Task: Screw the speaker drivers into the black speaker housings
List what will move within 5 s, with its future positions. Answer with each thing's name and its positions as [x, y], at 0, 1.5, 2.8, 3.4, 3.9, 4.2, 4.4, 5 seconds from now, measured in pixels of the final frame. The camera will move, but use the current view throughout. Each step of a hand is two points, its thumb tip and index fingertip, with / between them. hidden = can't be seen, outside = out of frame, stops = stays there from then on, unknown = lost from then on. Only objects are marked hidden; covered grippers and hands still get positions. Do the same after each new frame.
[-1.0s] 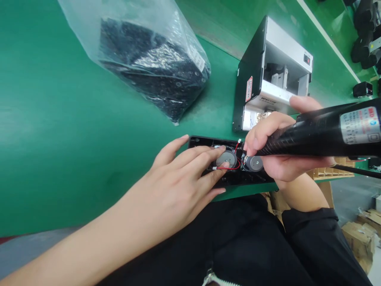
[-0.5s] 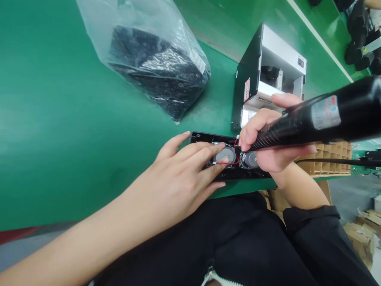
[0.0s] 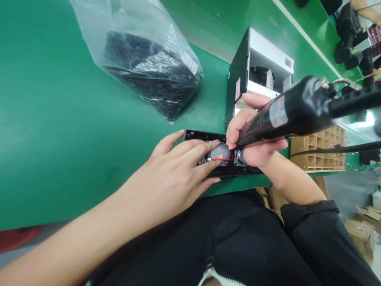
black electric screwdriver: [283, 117] hidden [303, 178] [282, 175] [285, 202] [296, 199] [303, 174] [324, 102]
black speaker housing: [225, 156] [227, 157] [230, 157] [230, 157] [232, 157] [236, 156] [230, 159] [245, 161]
left hand: [209, 169]/[220, 161] [214, 159]/[218, 156] [207, 175]/[221, 169] [213, 177]/[219, 168] [213, 176]/[223, 168] [215, 176]/[224, 167] [211, 176]/[221, 169] [220, 179]/[232, 174]

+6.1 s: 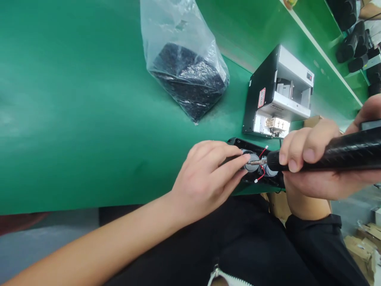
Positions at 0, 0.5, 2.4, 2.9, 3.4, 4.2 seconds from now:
black electric screwdriver: [330, 154] [339, 173] [311, 129] [360, 133] [339, 148] [301, 177]
left hand: [240, 168]/[248, 163] [238, 168]/[247, 171] [247, 181]/[238, 134] [241, 181]/[235, 134] [240, 180]/[232, 133] [247, 182]/[240, 134]

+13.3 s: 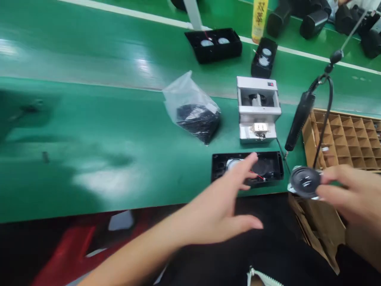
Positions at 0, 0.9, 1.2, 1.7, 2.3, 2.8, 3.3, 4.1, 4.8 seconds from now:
black electric screwdriver: [299, 121] [299, 121] [299, 121] [299, 121] [299, 121] [299, 121] [299, 121] [299, 121] [321, 116]
smaller round speaker driver: hidden [269, 167] [265, 167] [261, 169] [260, 169] [261, 169] [260, 169] [258, 162] [261, 164]
left hand: [256, 217]/[258, 159] [222, 171]/[231, 171] [225, 169]/[237, 170] [232, 170]/[236, 169] [231, 170]/[239, 165] [232, 170]/[237, 166] [232, 169]/[238, 166] [241, 171]/[250, 165] [257, 168]/[258, 163]

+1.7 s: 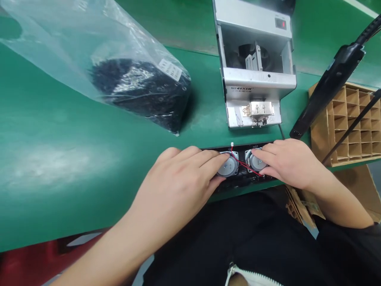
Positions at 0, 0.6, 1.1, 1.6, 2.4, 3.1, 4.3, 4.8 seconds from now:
black electric screwdriver: [326, 90] [326, 90] [326, 90] [326, 90] [326, 90] [370, 98] outside hidden
left hand: [220, 170]/[225, 165] [220, 171]/[230, 160] [220, 170]/[227, 162] [220, 169]/[228, 161] [234, 172]/[246, 163] [255, 163]/[254, 154] [251, 162]/[257, 154] [257, 179]/[259, 166]
right hand: [261, 169]/[255, 154] [264, 168]/[255, 154] [262, 166]/[257, 155] [262, 166]/[254, 153] [298, 146]/[299, 126] [369, 117]/[340, 103] unknown

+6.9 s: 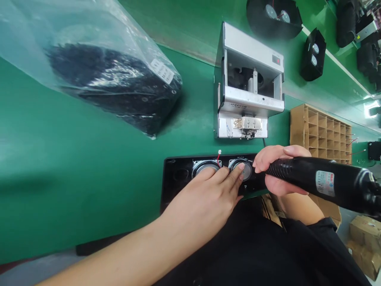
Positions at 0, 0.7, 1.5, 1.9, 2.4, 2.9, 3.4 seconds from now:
black electric screwdriver: [321, 180] [333, 99] [316, 190] [305, 190] [307, 193] [306, 208] [320, 234]
left hand: [237, 188]/[240, 174] [239, 188]/[242, 175] [238, 190]/[242, 176] [235, 192]/[240, 177] [233, 195]/[242, 179] stops
right hand: [271, 193]/[272, 138] [332, 132]/[320, 59] [339, 217]/[327, 166] [264, 202]/[281, 139] [343, 211]/[319, 170] [304, 203]/[316, 186] [259, 233]/[296, 209]

